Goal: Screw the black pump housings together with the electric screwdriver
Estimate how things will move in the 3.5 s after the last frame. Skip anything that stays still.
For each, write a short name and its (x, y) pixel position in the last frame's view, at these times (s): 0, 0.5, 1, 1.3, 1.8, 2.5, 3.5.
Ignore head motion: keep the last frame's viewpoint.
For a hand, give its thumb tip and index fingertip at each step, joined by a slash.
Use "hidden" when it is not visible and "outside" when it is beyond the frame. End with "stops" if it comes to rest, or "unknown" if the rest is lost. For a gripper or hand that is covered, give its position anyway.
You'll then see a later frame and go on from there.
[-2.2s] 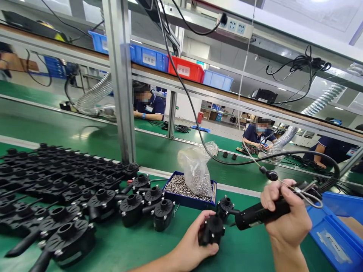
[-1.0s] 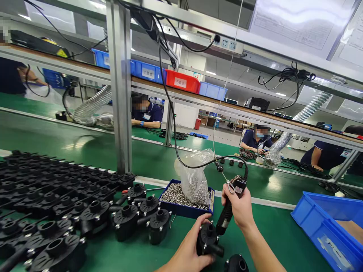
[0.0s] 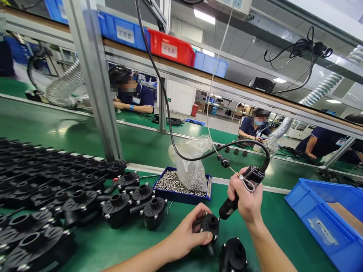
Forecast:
black electric screwdriver: (239, 193) (239, 193) (243, 195) (241, 194) (241, 196) (238, 196) (249, 203)
black pump housing: (209, 230) (209, 234) (210, 229) (210, 230) (210, 231) (210, 231) (212, 240)
left hand: (213, 239)/(209, 221) (212, 247)/(210, 226) (212, 239)/(211, 222) (213, 238)/(211, 222) (212, 239)/(211, 221) (210, 239)/(211, 221) (215, 262)/(218, 224)
right hand: (235, 176)/(240, 177) (226, 179)/(233, 179) (236, 178)/(240, 180) (231, 180)/(236, 181) (230, 181)/(235, 182) (229, 181)/(233, 182) (240, 187)/(246, 189)

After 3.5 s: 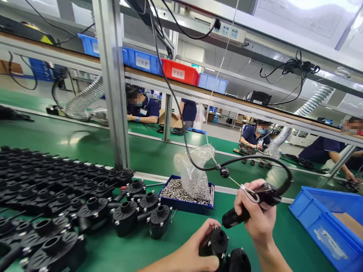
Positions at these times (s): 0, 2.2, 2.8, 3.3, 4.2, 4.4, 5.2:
black electric screwdriver: (250, 207) hidden (241, 209) (236, 202) (233, 201) (232, 201) (228, 204)
black pump housing: (216, 247) (211, 238) (216, 244) (214, 247) (214, 249) stops
left hand: (219, 270)/(221, 232) (244, 205)/(231, 198) (228, 235)/(230, 219) outside/(220, 229) outside/(220, 227) stops

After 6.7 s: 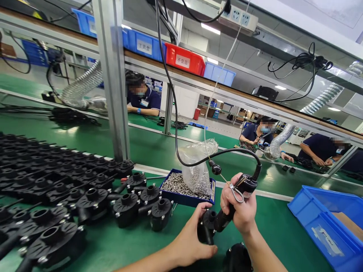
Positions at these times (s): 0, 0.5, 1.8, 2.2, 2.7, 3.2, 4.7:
black electric screwdriver: (234, 202) (236, 206) (261, 197) (269, 198) (274, 197) (271, 197) (236, 204)
black pump housing: (208, 227) (207, 228) (209, 223) (207, 223) (202, 229) (198, 235) (205, 229)
left hand: (213, 253)/(213, 209) (214, 252)/(213, 210) (216, 242)/(211, 207) (212, 225)/(210, 208) (200, 240)/(212, 211) (194, 245)/(210, 217) (212, 246)/(214, 216)
right hand: (227, 188)/(233, 188) (227, 192)/(233, 190) (268, 176)/(270, 175) (284, 176)/(284, 177) (289, 175)/(289, 177) (283, 176)/(285, 178) (229, 185)/(232, 189)

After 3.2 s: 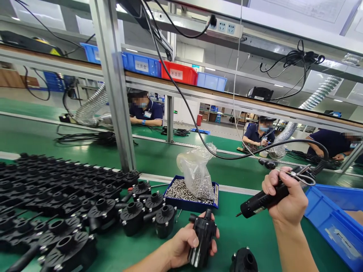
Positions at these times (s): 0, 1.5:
black electric screwdriver: (269, 196) (234, 205)
black pump housing: (202, 240) (209, 234)
left hand: (198, 250)/(213, 221) (217, 251)/(217, 220)
right hand: (279, 174)/(282, 176) (225, 186)/(230, 190)

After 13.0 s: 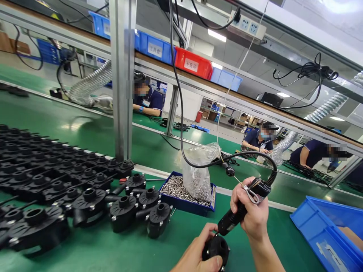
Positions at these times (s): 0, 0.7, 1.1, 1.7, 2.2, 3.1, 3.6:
black electric screwdriver: (243, 207) (242, 208) (236, 208) (237, 211) (240, 210) (239, 216) (241, 221)
black pump housing: (216, 253) (216, 253) (216, 253) (216, 253) (216, 249) (208, 235) (211, 238)
left hand: (220, 264)/(222, 235) (220, 264)/(221, 233) (220, 263)/(218, 230) (222, 265)/(220, 233) (219, 262)/(220, 230) (215, 239)/(212, 227) (219, 245)/(213, 226)
right hand: (238, 187)/(244, 187) (235, 192)/(241, 191) (229, 194)/(233, 194) (232, 193)/(234, 194) (234, 192)/(237, 195) (233, 202)/(236, 200) (230, 207)/(231, 203)

